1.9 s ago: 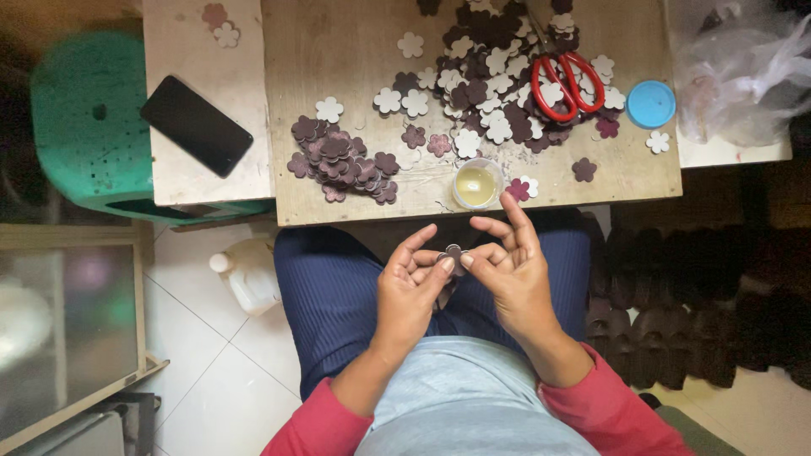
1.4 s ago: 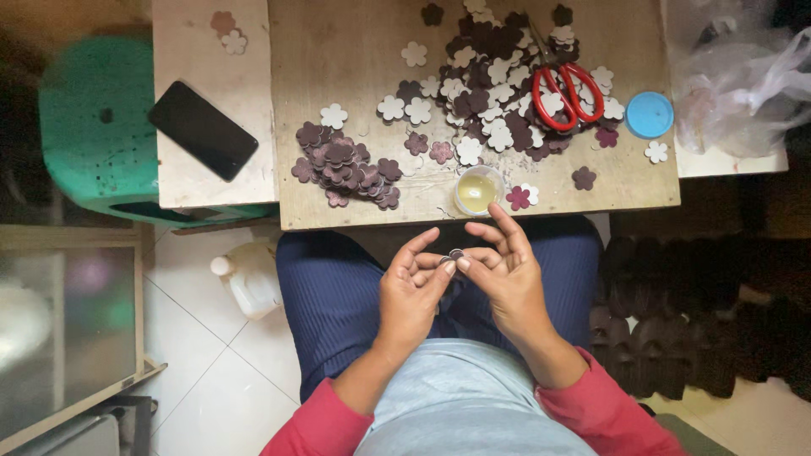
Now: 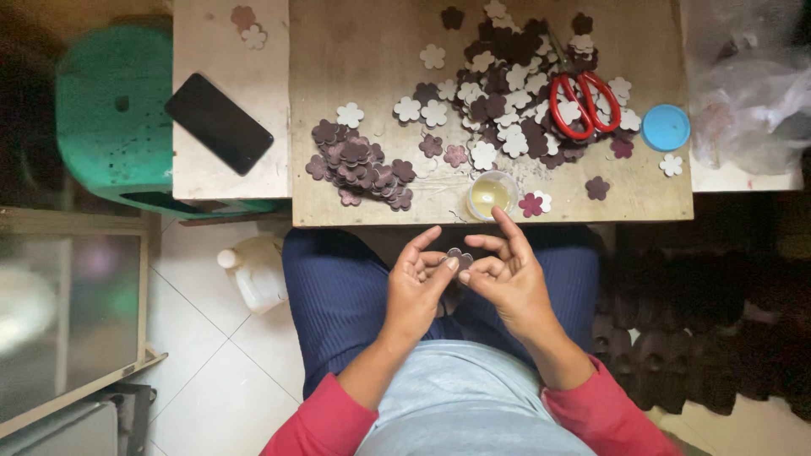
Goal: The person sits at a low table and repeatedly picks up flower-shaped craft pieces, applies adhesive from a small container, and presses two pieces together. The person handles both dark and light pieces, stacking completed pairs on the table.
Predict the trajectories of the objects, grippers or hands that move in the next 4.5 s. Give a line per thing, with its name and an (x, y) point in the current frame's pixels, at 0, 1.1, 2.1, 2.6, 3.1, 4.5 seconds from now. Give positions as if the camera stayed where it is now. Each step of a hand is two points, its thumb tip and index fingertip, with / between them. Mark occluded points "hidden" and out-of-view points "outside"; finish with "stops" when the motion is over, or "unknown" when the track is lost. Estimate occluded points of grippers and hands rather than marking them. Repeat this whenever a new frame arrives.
brown flower cutout with white back: (433, 113) (433, 113) (435, 176) (437, 216) (439, 196) (438, 197)
brown flower cutout with white back: hidden hidden hidden (539, 167) (518, 227) (442, 253)
left hand: (453, 264)/(438, 230) (368, 123)/(351, 94) (419, 165)/(424, 167) (424, 206)/(429, 209) (446, 197)/(437, 175) (429, 252)/(433, 231)
right hand: (468, 276)/(497, 211) (501, 256)/(528, 211) (534, 172)/(561, 124) (545, 165)/(588, 117) (535, 226)/(567, 178) (478, 229)/(502, 206)

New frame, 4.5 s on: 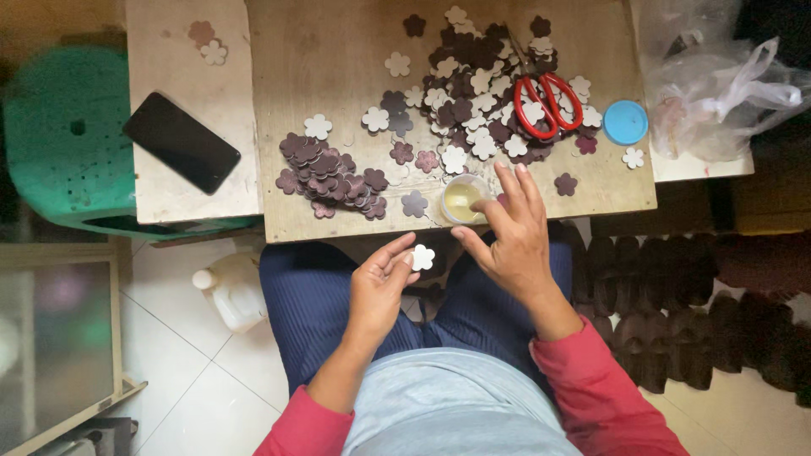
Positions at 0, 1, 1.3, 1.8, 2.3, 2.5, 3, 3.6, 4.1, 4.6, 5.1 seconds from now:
brown flower cutout with white back: (414, 203) (414, 203) (414, 203) (414, 203) (414, 203) (414, 203) (414, 199) (431, 275) (437, 286) stops
brown flower cutout with white back: (422, 257) (434, 259) (435, 263) (433, 262) (442, 268) (462, 258) (469, 253) (450, 284) (442, 286) (439, 287) (434, 282)
left hand: (409, 257)/(412, 236) (420, 259)/(417, 230) (421, 261)/(418, 231) (418, 259)/(415, 231) (428, 258)/(428, 235) (420, 220)/(414, 199) (417, 207)/(408, 192) (421, 271)/(434, 250) (420, 266)/(446, 263) (423, 271)/(446, 267) (439, 289)/(446, 267)
right hand: (455, 232)/(477, 207) (454, 281)/(437, 259) (454, 280)/(439, 258) (480, 280)/(464, 265) (463, 273)/(479, 239) (476, 267)/(499, 227) (483, 263)/(508, 215) (471, 281)/(480, 221) (461, 282)/(471, 223) (454, 282)/(469, 223) (452, 282)/(471, 221)

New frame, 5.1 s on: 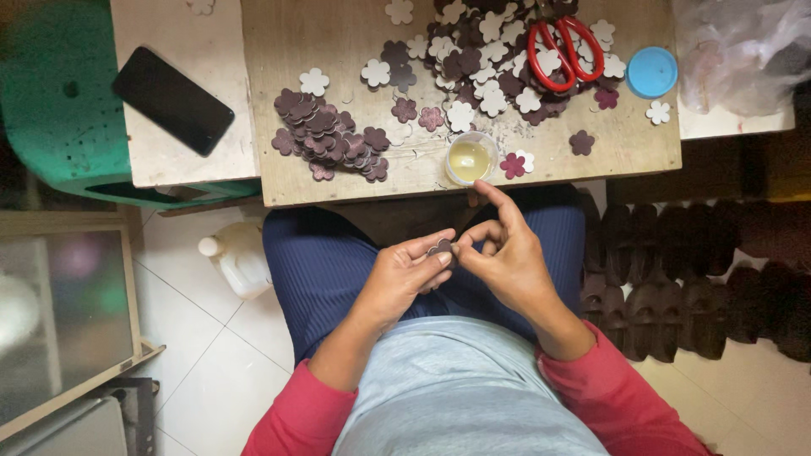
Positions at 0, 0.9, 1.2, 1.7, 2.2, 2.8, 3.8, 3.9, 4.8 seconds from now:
brown flower cutout with white back: (440, 250) (435, 243) (440, 238) (444, 238) (437, 207) hidden hidden hidden (358, 104)
brown flower cutout with white back: (440, 250) (435, 243) (440, 238) (444, 238) (437, 207) hidden hidden hidden (358, 104)
dark brown flower cutout: (394, 53) (394, 53) (394, 53) (394, 53) (394, 53) (394, 53) (398, 27) (399, 25) (422, 165)
left hand: (445, 257)/(452, 234) (435, 246)/(433, 212) (438, 239)/(443, 220) (441, 239)/(435, 218) (428, 210)/(422, 193) (366, 91)/(364, 79) (398, 30)/(386, 15) (397, 35)/(392, 20) (422, 174)/(415, 147)
right hand: (458, 249)/(479, 185) (453, 246)/(478, 184) (448, 254)/(476, 185) (449, 252)/(472, 187) (465, 233)/(493, 176) (480, 226)/(505, 178) (516, 140)/(534, 90) (505, 123)/(521, 67) (520, 120)/(537, 47)

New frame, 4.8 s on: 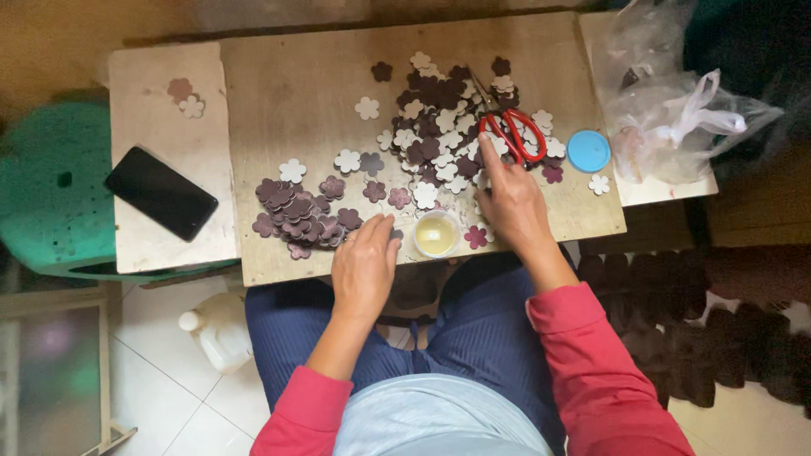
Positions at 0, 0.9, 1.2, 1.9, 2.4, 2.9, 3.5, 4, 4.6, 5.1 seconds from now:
brown flower cutout with white back: hidden (431, 288) (407, 306) (403, 299) (408, 289) (415, 293) (414, 295) (412, 296) (433, 300) (449, 286)
left hand: (395, 243)/(387, 219) (432, 293)/(437, 278) (399, 302)/(402, 293) (398, 292)/(404, 281) (393, 292)/(396, 263) (400, 298)/(399, 266) (399, 297)/(396, 266) (398, 296)/(398, 267) (409, 286)/(409, 266) (397, 239)/(389, 223)
right hand: (481, 191)/(487, 133) (446, 306)/(471, 251) (443, 268)/(456, 231) (429, 265)/(448, 238) (445, 307)/(436, 290) (435, 315)/(413, 295) (441, 309)/(426, 295) (472, 297)/(494, 238) (449, 306)/(474, 252) (464, 296)/(498, 241)

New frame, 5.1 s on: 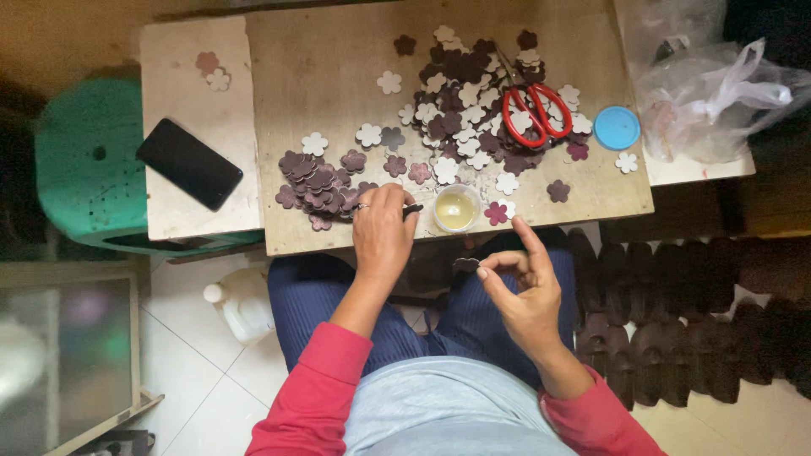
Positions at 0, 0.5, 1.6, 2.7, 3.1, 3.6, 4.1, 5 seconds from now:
dark brown flower cutout: (412, 209) (416, 288) (426, 299) (425, 289) (428, 286) stops
brown flower cutout with white back: (466, 263) (442, 290) (431, 298) (428, 289) (430, 286) stops
left hand: (415, 216)/(407, 200) (410, 284)/(425, 273) (412, 277)/(440, 275) (423, 288)/(434, 265) (427, 290)/(437, 263) (430, 289)/(419, 255) (432, 289)/(421, 257) (425, 280)/(419, 256)
right hand: (482, 274)/(518, 219) (462, 289)/(466, 236) (446, 293)/(449, 235) (451, 288)/(466, 225) (445, 291)/(457, 236) (451, 284)/(465, 230) (450, 282)/(461, 232) (457, 274)/(462, 233)

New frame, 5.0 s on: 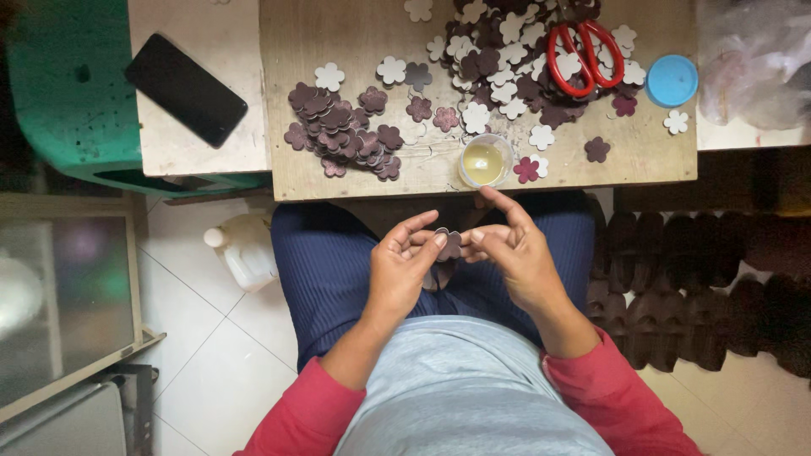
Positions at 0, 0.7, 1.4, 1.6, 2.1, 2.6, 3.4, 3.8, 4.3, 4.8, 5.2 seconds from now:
dark brown flower cutout: (449, 243) (451, 244) (406, 180) (394, 138) hidden hidden hidden hidden hidden hidden hidden
brown flower cutout with white back: (449, 243) (451, 244) (406, 180) (394, 138) hidden hidden hidden hidden hidden hidden hidden
white flower cutout: hidden hidden hidden hidden hidden hidden hidden (431, 180) (428, 212) (444, 217) (447, 216)
left hand: (440, 240)/(434, 214) (442, 242)/(440, 220) (407, 188)/(403, 168) (395, 143)/(390, 124) (393, 74)/(395, 67) (430, 89)/(429, 69) (466, 113)/(465, 102) (434, 180)/(437, 164) (420, 215)/(421, 190) (431, 222)/(427, 186) (433, 222)/(431, 188)
right hand: (475, 236)/(483, 192) (461, 253)/(474, 199) (520, 213)/(612, 165) (548, 202)/(641, 156) (526, 214)/(601, 162) (545, 156)/(597, 101) (490, 199)/(508, 168) (454, 208)/(479, 171) (467, 207)/(496, 185) (477, 238)/(464, 215) (472, 240)/(452, 217)

